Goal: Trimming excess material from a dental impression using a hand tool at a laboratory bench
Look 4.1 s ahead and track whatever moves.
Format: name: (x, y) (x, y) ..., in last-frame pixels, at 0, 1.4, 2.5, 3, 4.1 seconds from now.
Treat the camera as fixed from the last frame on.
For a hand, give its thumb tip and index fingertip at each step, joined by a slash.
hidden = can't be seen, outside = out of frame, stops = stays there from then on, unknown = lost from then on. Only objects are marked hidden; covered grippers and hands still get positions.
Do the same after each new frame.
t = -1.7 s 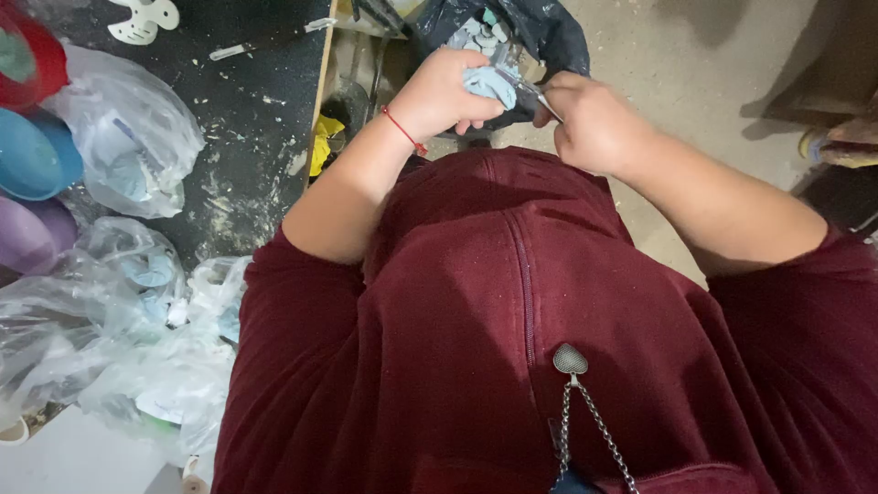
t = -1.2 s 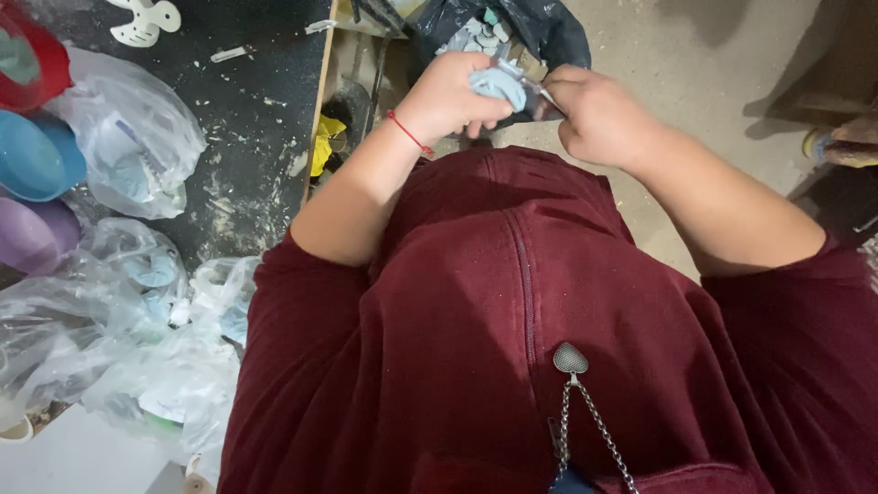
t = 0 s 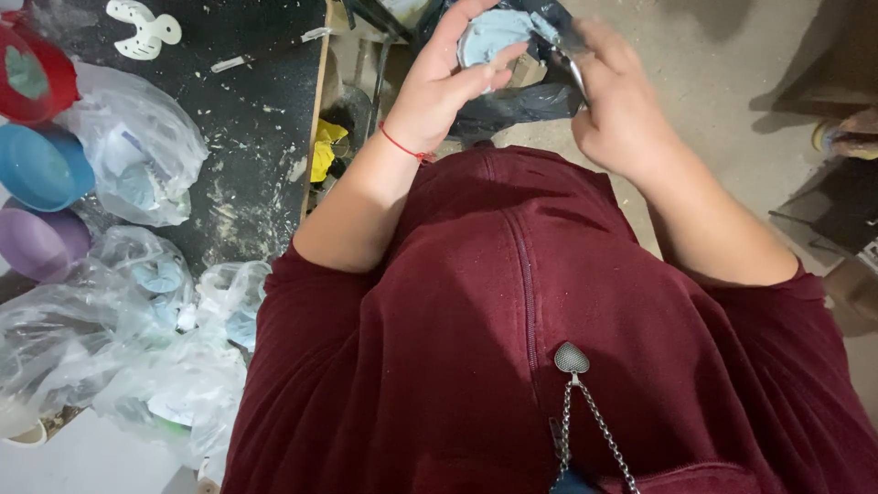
light blue full-palate dental cast: (494, 36) (486, 47) (498, 59) (503, 53) (518, 66)
metal plaster nippers: (568, 66) (552, 75) (545, 77) (550, 68) (569, 51)
white impression in clear-handled tray: (462, 49) (463, 51) hidden hidden (540, 59)
left hand: (495, 73)/(497, 6) (508, 98)/(493, 7) (524, 86)/(491, 5) (525, 82)/(501, 2) (526, 105)/(546, 16)
right hand: (597, 107)/(564, 47) (582, 123)/(554, 69) (587, 141)/(569, 85) (597, 126)/(571, 78) (595, 57)/(597, 45)

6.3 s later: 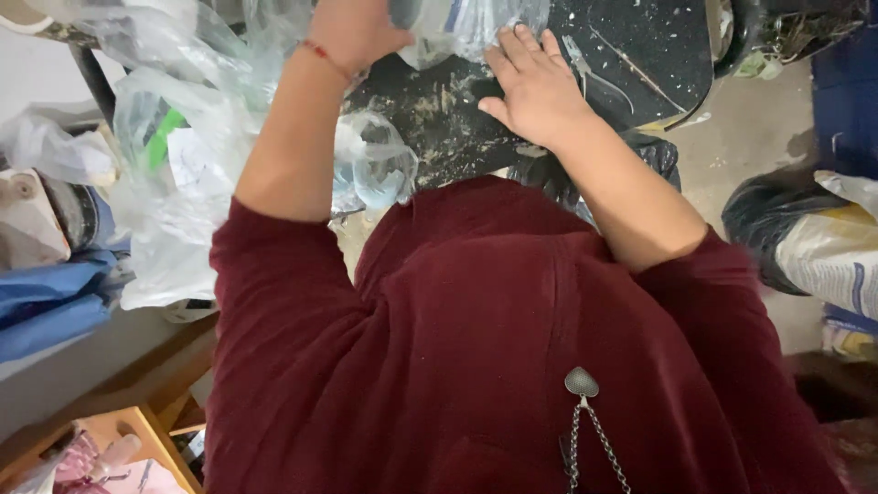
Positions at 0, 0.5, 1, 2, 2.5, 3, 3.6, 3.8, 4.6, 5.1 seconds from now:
light blue full-palate dental cast: hidden (669, 124) (740, 235) (747, 248) (630, 196) (534, 109) (592, 94) (656, 140) (753, 294) (770, 293)
metal plaster nippers: (587, 71) (587, 71) (587, 71) (587, 71) (587, 71) (587, 71) (605, 100) (687, 179) (769, 307) (820, 343)
white impression in clear-handled tray: hidden (681, 131) (768, 281) (709, 179) (686, 139) hidden hidden hidden (640, 1) (640, 1)
right hand: (481, 101)/(488, 40) (676, 167)/(711, 120) (830, 310)/(789, 265) (728, 282)/(735, 261) (742, 146)/(741, 155) (580, 82)/(619, 68) (613, 149)/(628, 121) (663, 221)/(665, 206) (749, 296)/(745, 290) (787, 326)/(785, 303)

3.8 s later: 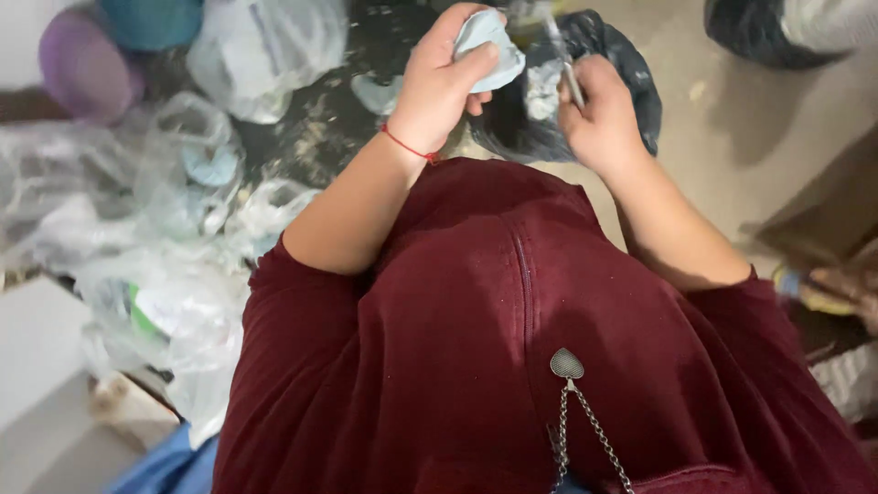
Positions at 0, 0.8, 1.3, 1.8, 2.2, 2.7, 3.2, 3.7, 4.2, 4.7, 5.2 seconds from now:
light blue full-palate dental cast: (490, 51) (704, 121) (711, 112) (703, 127) (710, 119) (713, 123) (735, 116) (631, 96) (361, 116) (398, 16) (385, 21)
metal plaster nippers: (564, 58) (743, 117) (796, 126) (775, 125) (780, 131) (787, 133) (814, 126) (672, 83) (421, 11) hidden hidden
small translucent bag with paper slip: (268, 52) (268, 52) (268, 52) (268, 52) (268, 52) (268, 52) (268, 52) (268, 52) (268, 52) (268, 52) (242, 76)
left hand: (492, 51)/(502, 21) (700, 121)/(724, 98) (720, 125)/(733, 98) (713, 135)/(715, 110) (704, 128)/(720, 103) (717, 134)/(717, 106) (705, 153)/(750, 82) (613, 103)/(632, 71) (366, 139)/(355, 115) (356, 10)/(326, 4) (277, 62)/(280, 62)
right hand: (575, 109)/(564, 95) (720, 120)/(712, 115) (753, 133)/(744, 108) (743, 121)/(721, 123) (724, 139)/(724, 131) (734, 146)/(726, 140) (775, 127)/(760, 133) (687, 132)/(681, 96) (438, 55)/(437, 20) (405, 15)/outside (382, 25)/(394, 8)

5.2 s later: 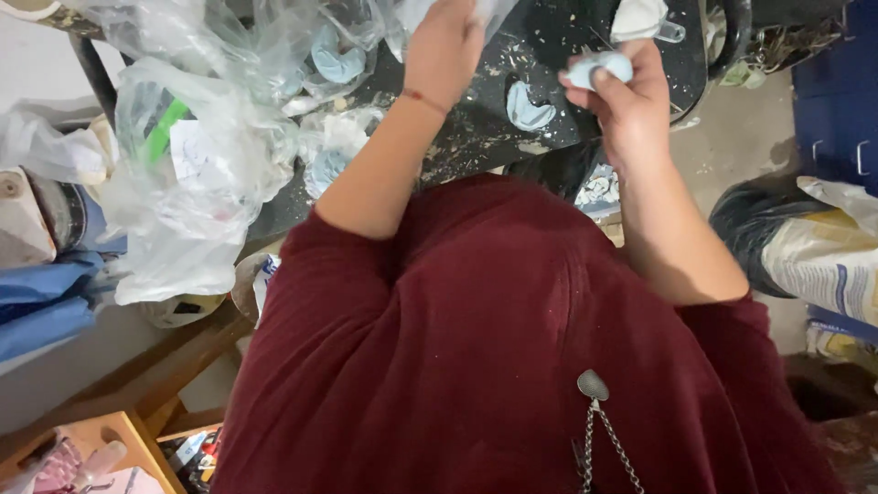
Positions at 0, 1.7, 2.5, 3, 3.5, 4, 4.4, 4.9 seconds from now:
light blue horseshoe dental cast: (527, 111) hidden (469, 65) hidden hidden hidden hidden hidden
small translucent bag with paper slip: (446, 16) (475, 85) (467, 89) (480, 65) (494, 73) (510, 96) (645, 257) (695, 352)
left hand: (468, 24)/(468, 26) (451, 102)/(443, 55) (427, 83)/(451, 44) (439, 101)/(456, 26) (419, 71)/(430, 67) (452, 15)/(436, 52) (619, 180)/(629, 144) (655, 276)/(667, 275)

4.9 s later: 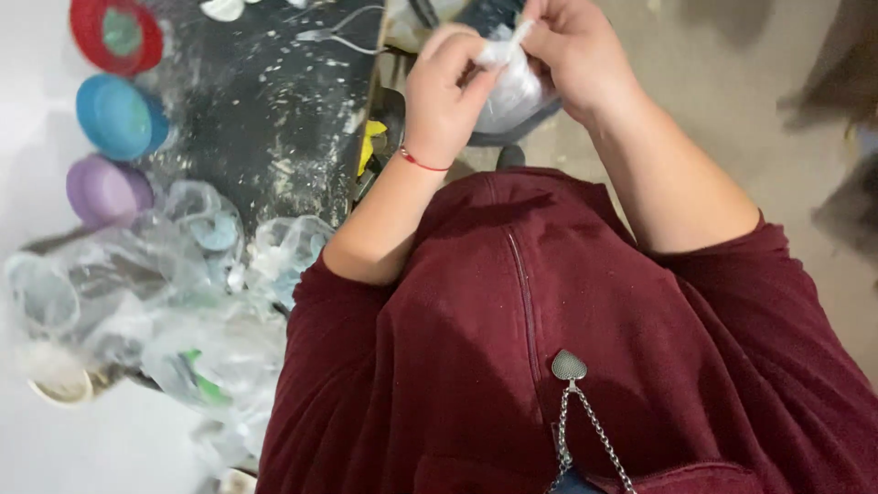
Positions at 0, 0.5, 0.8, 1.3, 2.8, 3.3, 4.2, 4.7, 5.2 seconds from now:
white perforated impression tray: (224, 7) (224, 7) (224, 7) (224, 7) hidden hidden hidden hidden outside
small translucent bag with paper slip: (510, 85) (641, 119) (757, 45) outside hidden hidden hidden hidden hidden
left hand: (491, 71)/(491, 60) (646, 97)/(643, 92) (780, 16)/(761, 13) outside unknown
right hand: (516, 39)/(527, 40) (646, 117)/(661, 57) (758, 52)/(768, 49) outside unknown

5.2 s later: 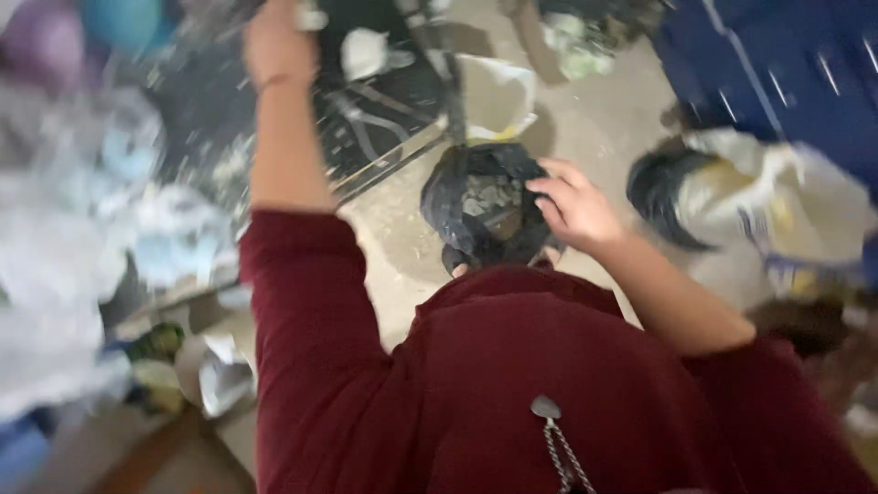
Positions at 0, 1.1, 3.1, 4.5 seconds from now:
white impression in clear-handled tray: (365, 54) (365, 54) (332, 203) (538, 221)
thin metal carving tool: (391, 102) hidden hidden (562, 232)
left hand: (285, 14)/(288, 8) (546, 186)/(535, 178) (279, 189)/(321, 179) (564, 213)/(566, 220)
right hand: (540, 201)/(529, 188) outside unknown

